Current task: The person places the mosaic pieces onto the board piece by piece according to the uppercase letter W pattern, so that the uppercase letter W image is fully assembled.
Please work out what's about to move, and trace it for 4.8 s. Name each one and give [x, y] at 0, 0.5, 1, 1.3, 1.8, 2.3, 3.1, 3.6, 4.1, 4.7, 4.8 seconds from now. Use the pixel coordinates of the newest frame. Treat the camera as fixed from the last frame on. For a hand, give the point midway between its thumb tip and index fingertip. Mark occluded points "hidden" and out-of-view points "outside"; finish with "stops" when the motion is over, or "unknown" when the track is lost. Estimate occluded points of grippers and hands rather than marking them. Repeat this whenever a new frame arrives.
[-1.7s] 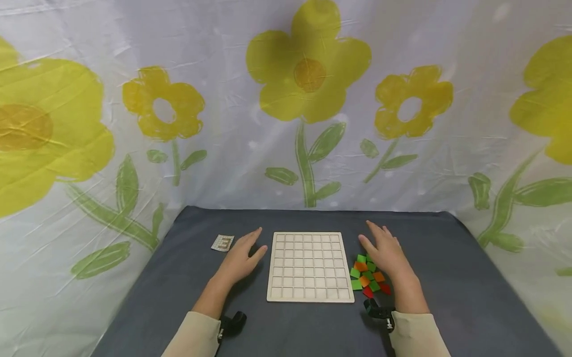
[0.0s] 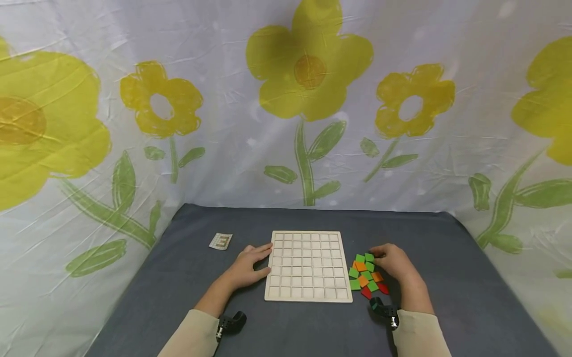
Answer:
green square tile: [369, 258] [369, 256] [369, 247] [364, 241] [347, 236] [335, 240] [327, 253] stops
right hand: [363, 254] [363, 255] [362, 247] [357, 241] [340, 236] [329, 240] [321, 252] [321, 252] [321, 249] [338, 241] [341, 241]

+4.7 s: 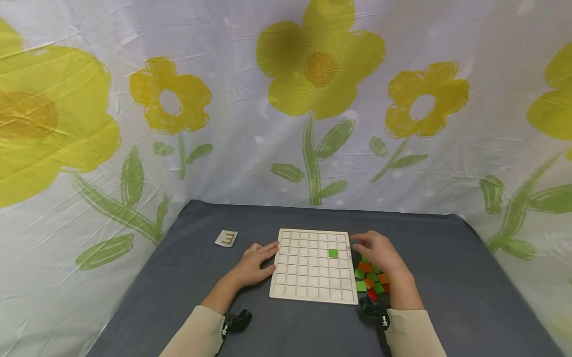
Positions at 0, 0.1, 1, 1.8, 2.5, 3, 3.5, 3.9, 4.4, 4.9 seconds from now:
orange square tile: [366, 267] [366, 267] [366, 267] [366, 268] [368, 261] [364, 249] [348, 250] [338, 254] [332, 262] [333, 264]
right hand: [344, 241] [348, 241] [362, 256] [360, 267] [362, 260] [358, 249] [344, 250] [333, 253] [327, 260] [328, 262]

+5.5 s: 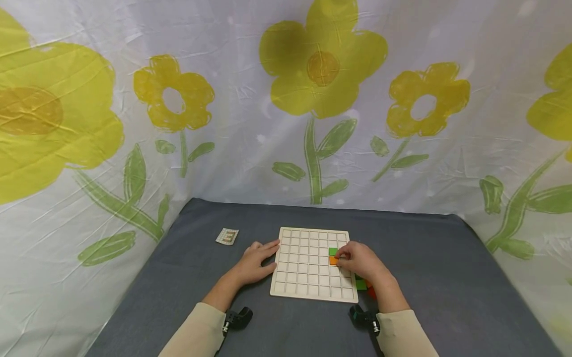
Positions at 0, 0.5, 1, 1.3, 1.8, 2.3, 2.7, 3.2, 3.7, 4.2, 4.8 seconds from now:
green square tile: [365, 258] [365, 258] [365, 258] [365, 258] [365, 257] [366, 257] [366, 253] [368, 250] [358, 255] [347, 260] [334, 273]
right hand: [328, 259] [339, 250] [352, 247] [359, 252] [358, 255] [360, 256] [361, 254] [361, 251] [353, 256] [341, 261] [330, 272]

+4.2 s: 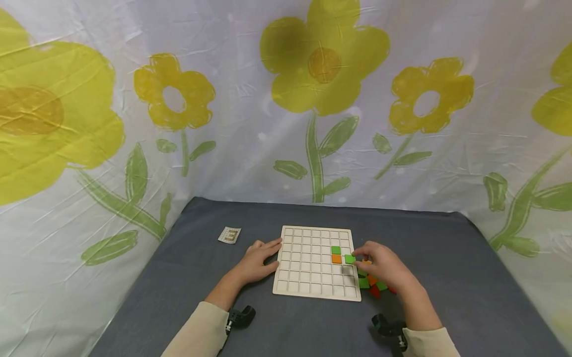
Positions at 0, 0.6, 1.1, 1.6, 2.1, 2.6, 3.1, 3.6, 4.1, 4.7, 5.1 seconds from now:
green square tile: [349, 259] [337, 272] stops
red quarter-circle tile: [392, 290] [392, 290] [392, 290] [392, 290] [392, 290] [392, 290] [392, 286] [396, 275] [401, 269] [397, 269] [391, 270]
right hand: [344, 259] [332, 270] [332, 273] [332, 270] [347, 261] [372, 264] [387, 286] [395, 278] [395, 271] [391, 270] [387, 276]

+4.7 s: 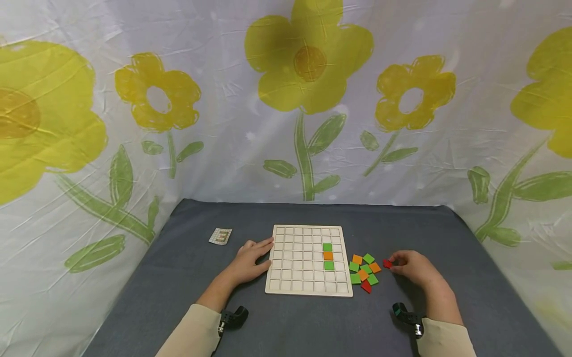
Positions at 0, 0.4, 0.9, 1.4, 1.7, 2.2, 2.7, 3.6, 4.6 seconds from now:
red quarter-circle tile: [387, 264] [382, 265] [381, 264] [386, 257] [383, 249] [366, 248] [341, 260] [329, 278] [328, 275]
right hand: [381, 265] [377, 271] [371, 264] [374, 259] [370, 252] [356, 248] [333, 263] [321, 280] [320, 275]

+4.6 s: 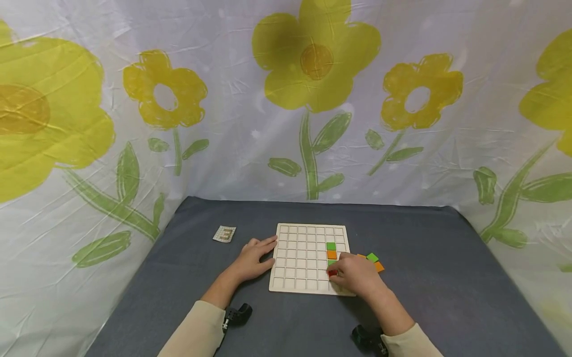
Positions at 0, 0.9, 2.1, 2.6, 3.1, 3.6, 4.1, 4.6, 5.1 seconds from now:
green square tile: [373, 258] hidden [372, 259] [381, 247] [369, 242] [345, 252] [326, 269] [323, 275] [323, 275]
right hand: [323, 274] [345, 256] [367, 257] [376, 248] [365, 243] [342, 252] [323, 268] [319, 274] [318, 274]

